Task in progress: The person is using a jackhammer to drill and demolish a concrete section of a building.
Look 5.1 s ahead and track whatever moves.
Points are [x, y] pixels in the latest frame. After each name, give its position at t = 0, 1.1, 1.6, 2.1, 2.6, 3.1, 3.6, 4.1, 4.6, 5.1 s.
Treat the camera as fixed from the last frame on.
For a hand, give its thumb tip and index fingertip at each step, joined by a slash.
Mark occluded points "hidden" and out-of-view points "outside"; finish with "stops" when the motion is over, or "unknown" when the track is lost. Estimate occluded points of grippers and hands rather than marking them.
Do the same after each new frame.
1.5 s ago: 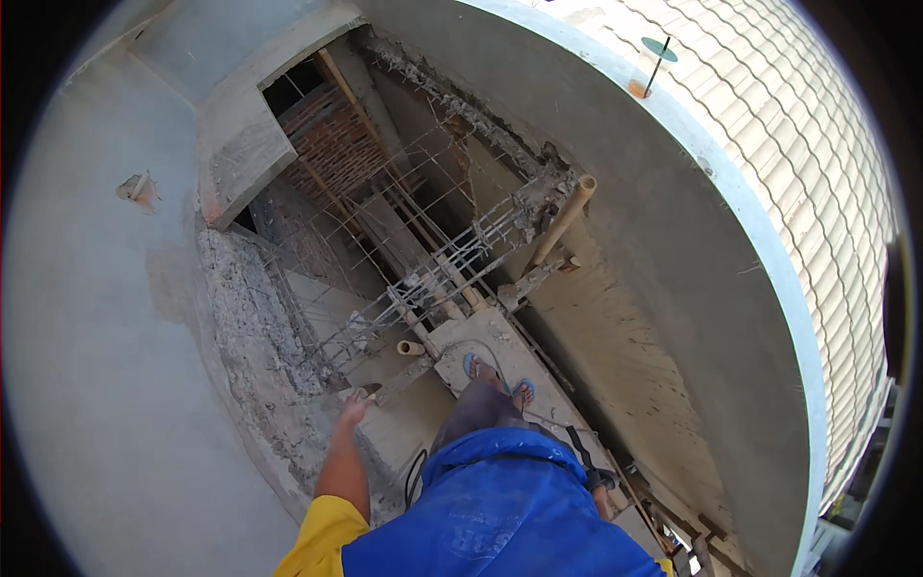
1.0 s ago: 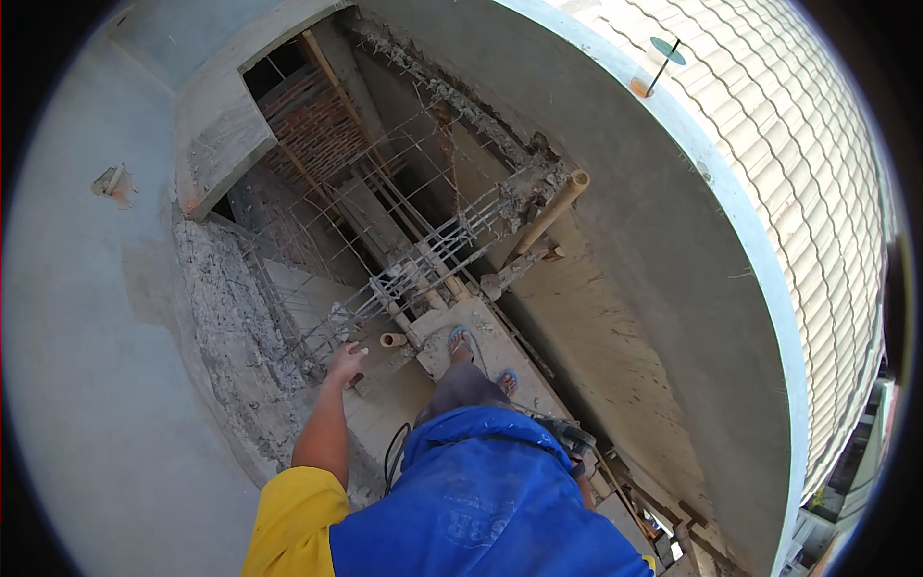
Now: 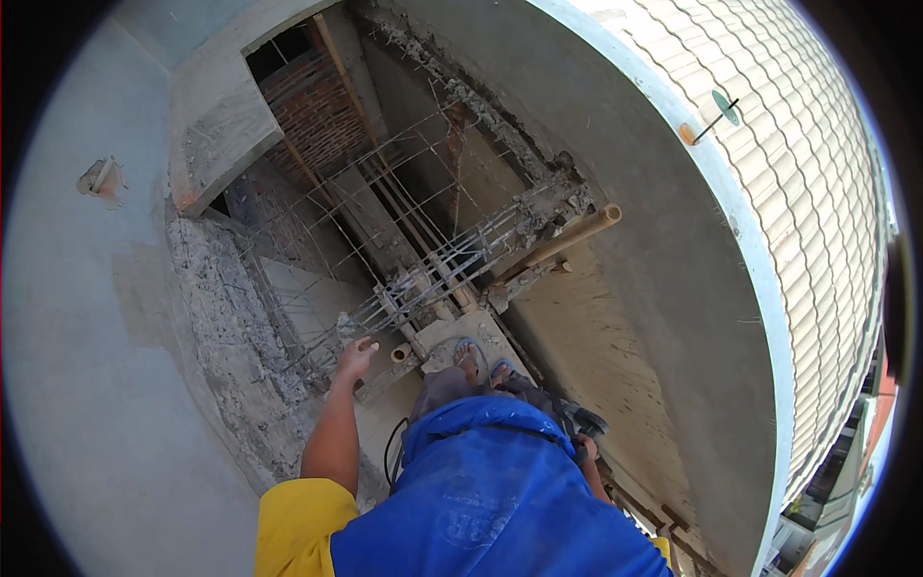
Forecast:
grey and teal electric jackhammer: [580, 420] [570, 418] [568, 420] [565, 422] [555, 444] [544, 434] [563, 359] [555, 324] [564, 359] [558, 352]
left hand: [378, 346]/[369, 340] [398, 386]/[386, 377] [406, 376]/[393, 364] [429, 310]/[414, 296] [592, 133]/[567, 124] [646, 83]/[641, 57] [657, 98]/[650, 78] [651, 96]/[648, 74] [647, 91]/[647, 71] [646, 91]/[645, 71]
right hand: [571, 442]/[570, 439] [565, 434]/[566, 435] [564, 445]/[565, 446] [560, 448]/[560, 449] [551, 464]/[552, 464] [539, 464]/[543, 455] [555, 399]/[556, 395] [551, 349]/[552, 346] [566, 368]/[566, 368] [561, 362]/[561, 360]

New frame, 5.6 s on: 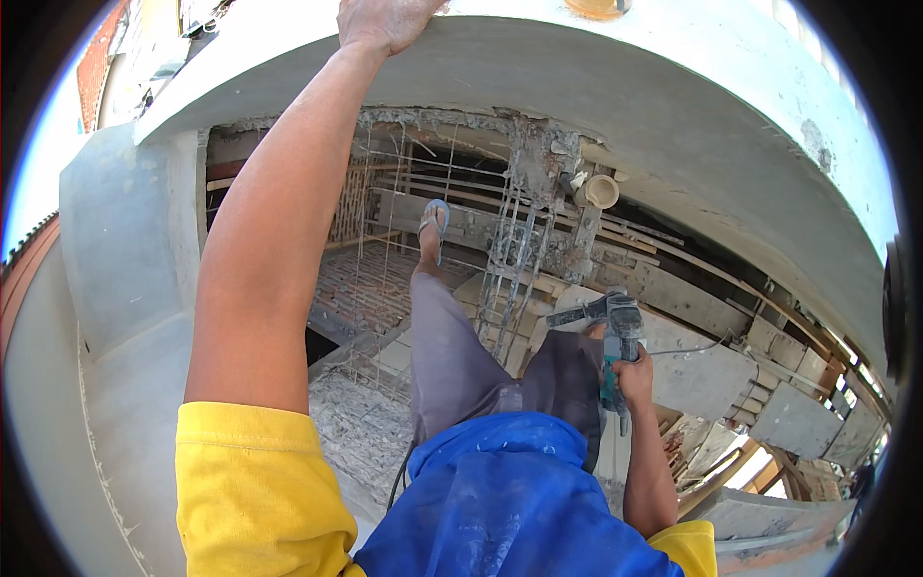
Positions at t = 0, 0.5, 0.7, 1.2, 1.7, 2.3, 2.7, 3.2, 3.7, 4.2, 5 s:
grey and teal electric jackhammer: [619, 338] [614, 329] [614, 327] [619, 327] [611, 323] [587, 348] [581, 324] [517, 243] [503, 237] [502, 224] [487, 234]
left hand: outside outside outside outside outside [518, 280]/[509, 284] [495, 309]/[474, 292] [450, 191]/[450, 185] [440, 181]/[443, 177] [440, 173]/[441, 171] [435, 169]/[435, 169]
right hand: [616, 363]/[622, 349] [612, 358]/[618, 343] [611, 358]/[617, 343] [614, 361]/[620, 347] [608, 362]/[613, 341] [576, 445]/[585, 434] [583, 435]/[597, 392] [518, 306]/[528, 296] [505, 293]/[511, 291] [507, 274]/[513, 268] [472, 296]/[483, 285]

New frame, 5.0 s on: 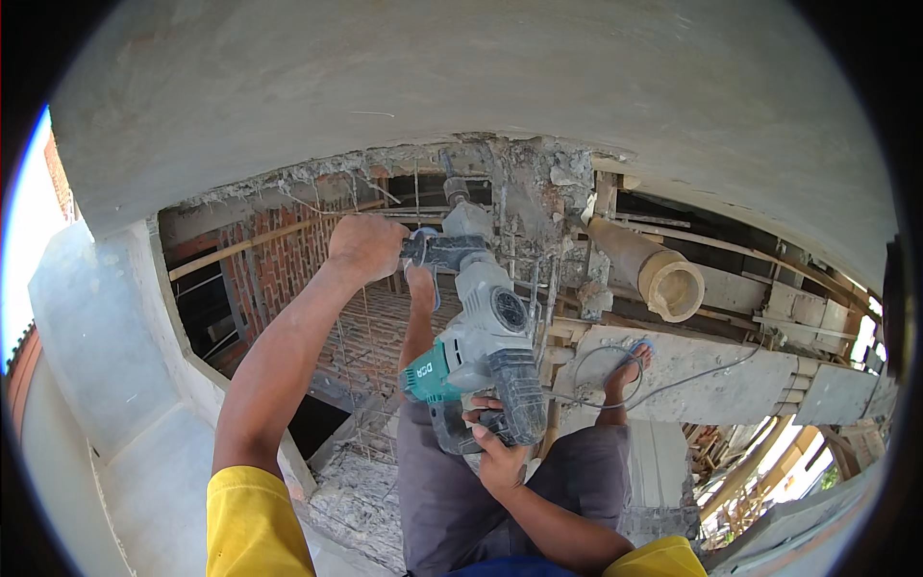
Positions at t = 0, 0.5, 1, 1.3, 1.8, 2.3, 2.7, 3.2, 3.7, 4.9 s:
grey and teal electric jackhammer: [483, 332] [498, 345] [481, 336] [473, 325] [471, 321] [483, 338] [474, 335] [474, 333] [469, 330] [461, 307]
left hand: [393, 248]/[394, 244] [402, 267]/[407, 262] [406, 269]/[410, 264] [405, 263]/[402, 262] [404, 254]/[404, 250] [408, 280]/[411, 270] [402, 266]/[410, 256] [400, 268]/[402, 264] [403, 268]/[405, 263] [387, 242]/[383, 242]
right hand: [477, 427]/[490, 405] [505, 422]/[513, 414] [482, 404]/[490, 402] [472, 389]/[479, 388] [470, 376]/[480, 375] [479, 402]/[489, 395] [456, 406]/[466, 393] [459, 414]/[468, 397] [451, 398]/[461, 391] [451, 384]/[461, 371]

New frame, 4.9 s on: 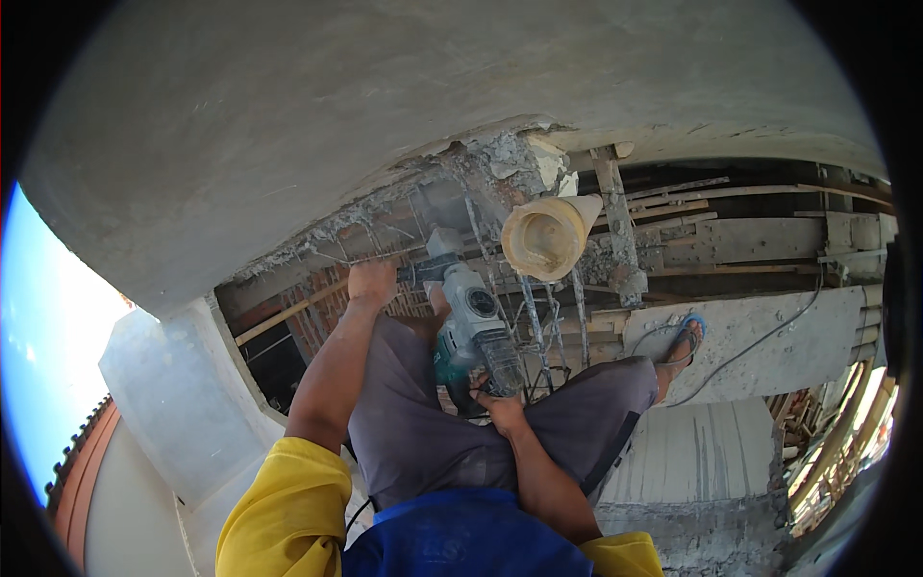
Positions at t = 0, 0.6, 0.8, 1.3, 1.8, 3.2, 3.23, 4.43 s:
grey and teal electric jackhammer: [470, 320] [496, 334] [484, 320] [479, 317] [481, 302] [478, 297] [479, 306] [465, 300]
left hand: [389, 275]/[388, 276] [403, 305]/[407, 298] [399, 290]/[402, 284] [398, 287]/[397, 288] [394, 280]/[398, 277] [391, 284]/[390, 280] [389, 278]/[389, 274] [386, 273]/[385, 260]
right hand: [473, 397]/[481, 383] [517, 408]/[523, 394] [502, 393]/[509, 380] [491, 390]/[499, 377] [503, 384]/[509, 369] [501, 361]/[501, 347] [499, 358]/[500, 342] [486, 346]/[485, 332]

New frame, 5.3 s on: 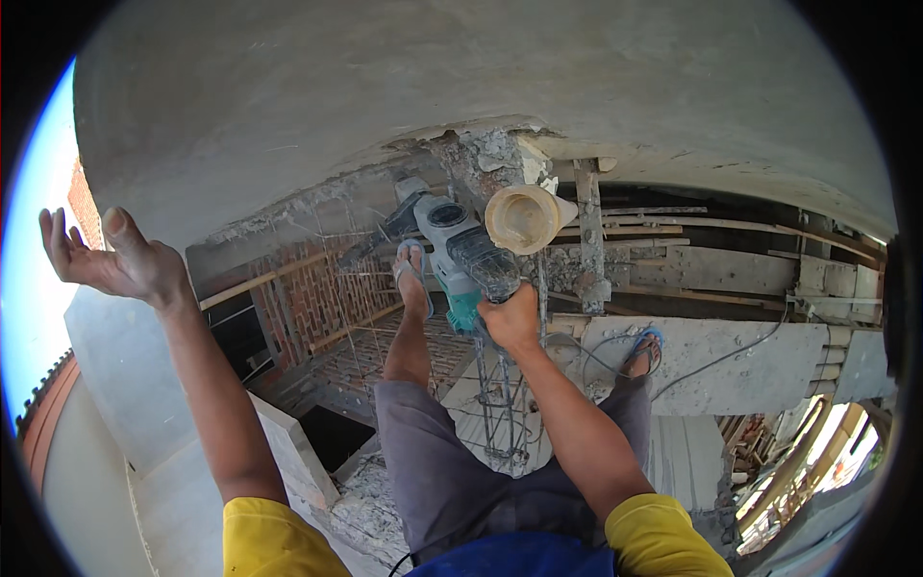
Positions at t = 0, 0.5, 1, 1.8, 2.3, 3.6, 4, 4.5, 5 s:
grey and teal electric jackhammer: [459, 248] [443, 253] [449, 251] [457, 252] [460, 249] [439, 255] [440, 238] [443, 255] [428, 236]
left hand: [131, 188]/[73, 199] [135, 151]/[102, 93] [161, 149]/[109, 83] [144, 145]/[115, 93] [148, 115]/[104, 66] [364, 240]/[362, 239] [371, 242]/[369, 240] [367, 242]/[366, 241] [356, 235]/[355, 233]
right hand: [478, 302]/[482, 286] [470, 307]/[472, 291] [476, 305]/[476, 291] [486, 302]/[486, 292] [486, 300]/[486, 291] [451, 312]/[450, 304] [464, 305]/[464, 295] [459, 297]/[456, 286] [439, 299]/[437, 291]

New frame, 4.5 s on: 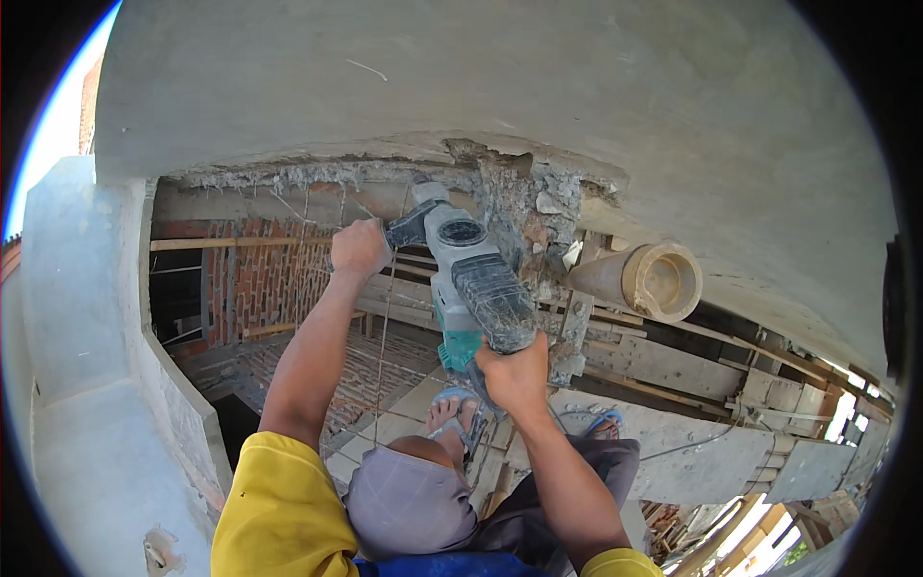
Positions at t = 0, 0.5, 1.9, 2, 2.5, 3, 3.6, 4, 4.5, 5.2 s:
grey and teal electric jackhammer: [467, 276] [459, 249] [449, 282] [453, 267] [477, 322] [464, 299] [466, 282] [459, 291] [451, 264] [486, 324]
left hand: [376, 231]/[373, 230] [367, 219]/[364, 216] [366, 232]/[364, 231] [363, 223]/[361, 222] [381, 252]/[380, 251] [368, 226]/[366, 226] [368, 221]/[368, 223] [364, 233]/[365, 231] [361, 211]/[359, 212] [382, 254]/[384, 252]
right hand: [490, 329]/[489, 316] [469, 325]/[468, 315] [448, 356]/[451, 347] [456, 350]/[457, 339] [498, 409]/[505, 388] [478, 369]/[482, 355] [478, 354]/[482, 341] [465, 350]/[469, 340] [458, 305]/[459, 298] [502, 420]/[509, 398]

